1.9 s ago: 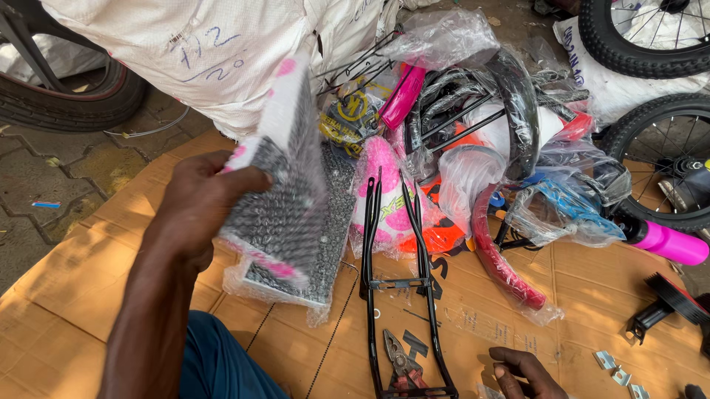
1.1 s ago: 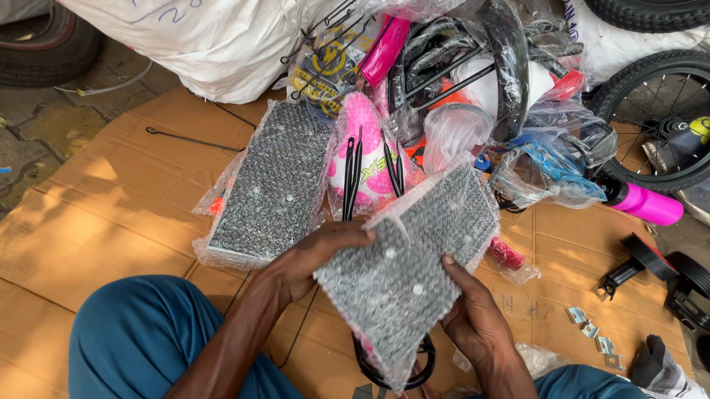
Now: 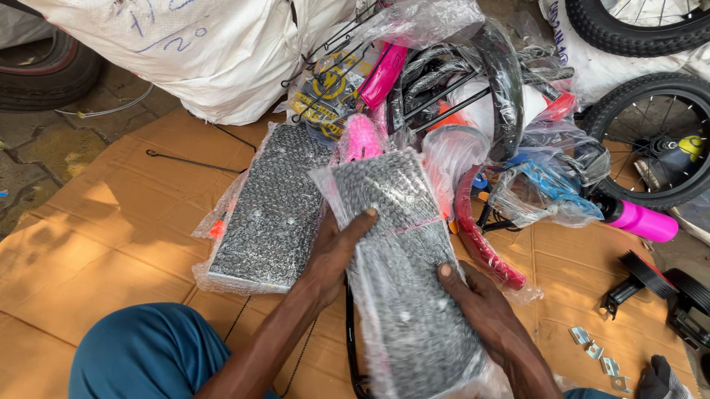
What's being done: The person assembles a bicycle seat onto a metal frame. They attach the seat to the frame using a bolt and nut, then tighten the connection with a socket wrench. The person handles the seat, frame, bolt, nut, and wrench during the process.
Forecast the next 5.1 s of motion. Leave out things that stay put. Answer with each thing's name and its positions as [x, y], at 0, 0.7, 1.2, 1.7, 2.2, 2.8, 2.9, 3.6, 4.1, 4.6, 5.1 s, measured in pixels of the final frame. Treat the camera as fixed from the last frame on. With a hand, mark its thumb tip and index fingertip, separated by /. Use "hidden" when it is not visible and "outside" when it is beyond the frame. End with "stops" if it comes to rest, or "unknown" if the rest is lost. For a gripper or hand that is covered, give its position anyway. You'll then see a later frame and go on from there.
bubble-wrapped seat pad with backrest: [405, 277] [390, 274] [389, 278] [399, 283] [393, 283] [400, 284] [395, 285] stops
left hand: [376, 213]/[374, 201] [371, 196]/[378, 200] [389, 219]/[382, 206] [390, 224]/[385, 214] [387, 226]/[383, 207] [402, 237]/[388, 205] [398, 236]/[386, 207] [390, 238]/[388, 220] [394, 241]/[386, 220] [397, 225]/[388, 212] [383, 210]/[366, 203]
right hand: [445, 273]/[435, 272] [400, 216]/[410, 193] [389, 215]/[393, 214] [411, 202]/[414, 202] [419, 230]/[425, 222] [441, 207]/[452, 203] [435, 222]/[440, 216] [426, 240]/[420, 218] [418, 233]/[422, 227] [403, 232]/[400, 236] [398, 223]/[410, 214]

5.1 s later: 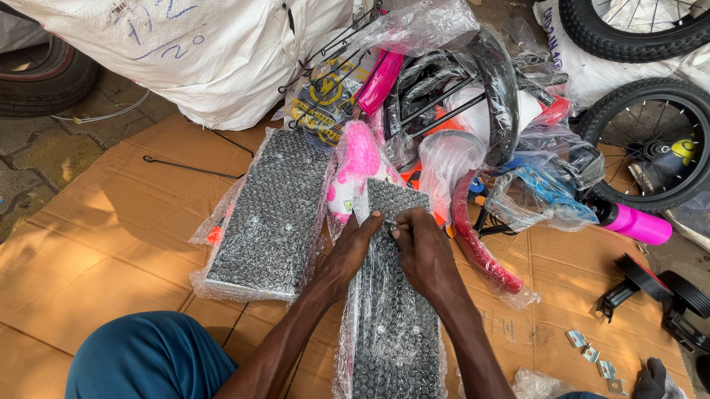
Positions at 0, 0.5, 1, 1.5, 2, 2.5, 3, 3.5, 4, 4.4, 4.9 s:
bubble-wrapped seat pad with backrest: [390, 294] [387, 295] [388, 295] [387, 297] [392, 295] [359, 237] [429, 212] [453, 197] [454, 194] [475, 190] [458, 191]
black metal carrier frame: hidden hidden hidden hidden hidden [403, 376] [505, 274] [465, 222] [461, 218] [484, 225] [468, 237]
left hand: [379, 217]/[362, 210] [382, 219]/[367, 213] [381, 219]/[366, 214] [381, 221]/[361, 215] [389, 223]/[377, 218] [315, 144]/[340, 144] [402, 169]/[395, 162] [412, 127]/[422, 153] [407, 115]/[448, 143] [450, 136]/[418, 136] [473, 241]/[444, 183]
right hand: [394, 230]/[406, 221] [391, 228]/[405, 233] [393, 231]/[396, 218] [393, 232]/[402, 226] [462, 314]/[457, 325] [524, 378]/[523, 376] [552, 214]/[554, 191] [532, 135]/[521, 108] [529, 143]/[538, 102] [563, 149]/[530, 155] [552, 168]/[508, 169]

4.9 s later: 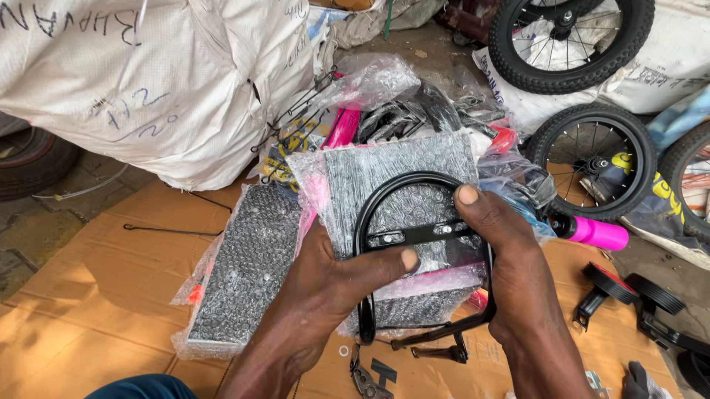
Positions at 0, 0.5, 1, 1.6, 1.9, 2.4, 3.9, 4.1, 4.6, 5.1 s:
bubble-wrapped seat pad with backrest: [402, 222] [430, 212] [470, 242] [489, 231] [472, 216] [446, 195] [422, 203] [421, 204] stops
black metal carrier frame: [424, 260] [441, 264] [473, 298] [489, 287] [476, 269] [451, 243] [429, 247] [429, 246] [426, 248] [431, 252]
small silver nut: hidden hidden hidden [532, 270] [536, 244] [485, 221] [463, 226] [462, 228] [456, 229] [456, 231]
left hand: [414, 264]/[392, 215] [420, 259]/[351, 207] [452, 297]/[429, 233] [479, 286]/[439, 222] [466, 263]/[422, 213] [442, 239]/[413, 202] [414, 248]/[394, 196] [411, 248]/[388, 203] [408, 254]/[390, 199] [410, 259]/[383, 202]
right hand: [477, 195]/[449, 197] [510, 221]/[474, 218] [543, 311]/[534, 299] [544, 281]/[537, 263] [549, 255]/[541, 238] [494, 232]/[499, 222] [460, 253]/[478, 238] [456, 255]/[475, 240] [457, 248]/[468, 229] [459, 239]/[471, 233]

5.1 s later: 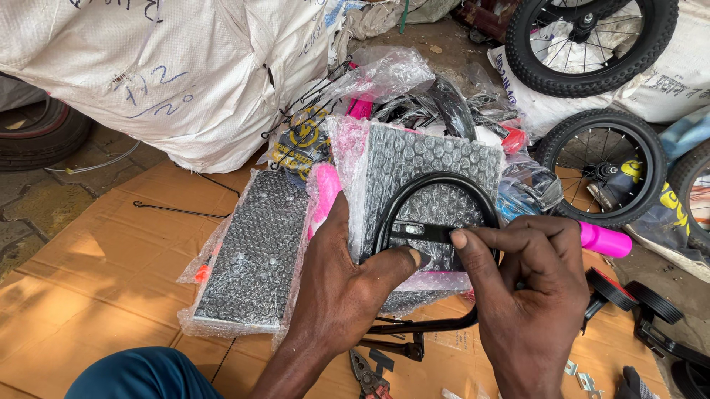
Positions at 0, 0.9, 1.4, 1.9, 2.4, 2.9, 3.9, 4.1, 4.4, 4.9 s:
bubble-wrapped seat pad with backrest: [424, 208] [422, 210] [418, 203] [437, 197] [438, 188] [438, 189] [446, 187] [449, 186] [438, 185] [434, 187]
black metal carrier frame: [433, 253] [431, 254] [430, 244] [451, 244] [450, 211] [450, 210] [454, 211] [453, 216] [441, 215] [438, 216]
small silver nut: [459, 232] [459, 235] [459, 220] [481, 222] hidden hidden hidden hidden hidden hidden
left hand: [411, 258]/[386, 201] [410, 260]/[392, 215] [411, 242]/[384, 193] [436, 241]/[389, 211] [441, 246]/[404, 210] [441, 250]/[402, 216] [439, 251]/[387, 212] [440, 254]/[398, 223] [427, 252]/[390, 209] [418, 257]/[384, 213]
right hand: [462, 240]/[474, 234] [463, 250]/[474, 235] [522, 226]/[520, 228] [517, 245]/[519, 225] [449, 238]/[442, 210] [442, 242]/[442, 218] [440, 237]/[454, 227] [443, 241]/[453, 219] [433, 241]/[440, 218] [427, 241]/[440, 231]

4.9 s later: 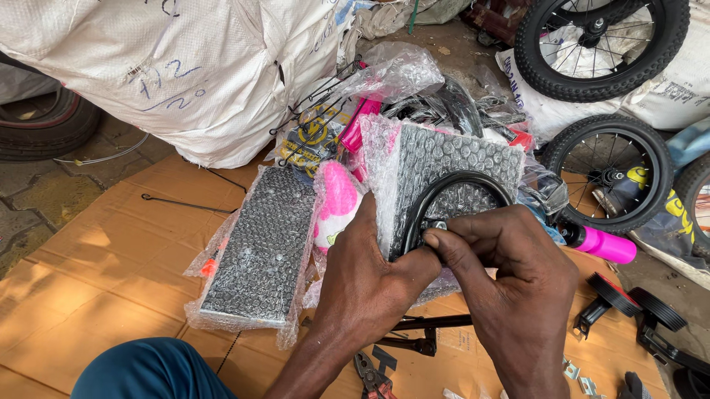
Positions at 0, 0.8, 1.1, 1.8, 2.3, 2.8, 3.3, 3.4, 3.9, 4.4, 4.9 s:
bubble-wrapped seat pad with backrest: [446, 186] [438, 188] [431, 191] [398, 194] [400, 214] [393, 216] [405, 215] [410, 212] [428, 216] [437, 203] [433, 201]
black metal carrier frame: [449, 215] [441, 220] [432, 228] [398, 212] [404, 257] [396, 257] [412, 255] [418, 251] [431, 256] [440, 233] [427, 228]
small silver nut: [439, 226] [433, 227] [422, 229] [381, 231] [382, 234] [369, 234] [390, 234] [397, 230] [415, 236] [426, 241] [418, 238]
left hand: [429, 255]/[394, 210] [420, 260]/[392, 209] [407, 260]/[383, 200] [370, 260]/[376, 207] [372, 263]/[372, 201] [360, 266]/[362, 202] [379, 264]/[378, 204] [382, 262]/[378, 202] [406, 267]/[393, 204] [412, 271]/[403, 209] [411, 267]/[400, 204]
right hand: [438, 239]/[451, 230] [429, 240]/[446, 221] [421, 245]/[437, 216] [376, 241]/[392, 230] [449, 261]/[489, 226] [439, 282]/[471, 234] [447, 253]/[459, 236] [450, 248]/[461, 239] [451, 238]/[469, 229] [423, 260]/[436, 235] [420, 259]/[429, 235]

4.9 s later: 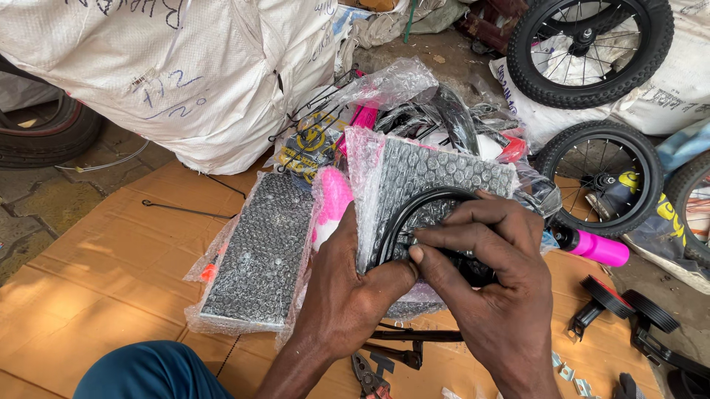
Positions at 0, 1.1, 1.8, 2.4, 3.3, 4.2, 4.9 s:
bubble-wrapped seat pad with backrest: [427, 205] [434, 204] [430, 208] [427, 214] [416, 221] [406, 223] [419, 216]
black metal carrier frame: [422, 231] [433, 232] [428, 232] [424, 236] [422, 262] [414, 261] [426, 253]
small silver nut: hidden hidden hidden hidden [445, 243] [448, 243] [458, 231]
small silver nut: [413, 241] [421, 247] [420, 244] [412, 254] [403, 243] [396, 239] [411, 227]
left hand: [406, 269]/[395, 208] [411, 277]/[404, 215] [411, 274]/[397, 214] [409, 275]/[404, 227] [394, 270]/[391, 222] [387, 266]/[387, 222] [404, 254]/[396, 206]
right hand: [415, 261]/[423, 238] [414, 262]/[434, 247] [413, 260]/[432, 250] [410, 267]/[422, 246] [445, 261]/[452, 234] [445, 258]/[456, 245] [463, 248]/[475, 219]

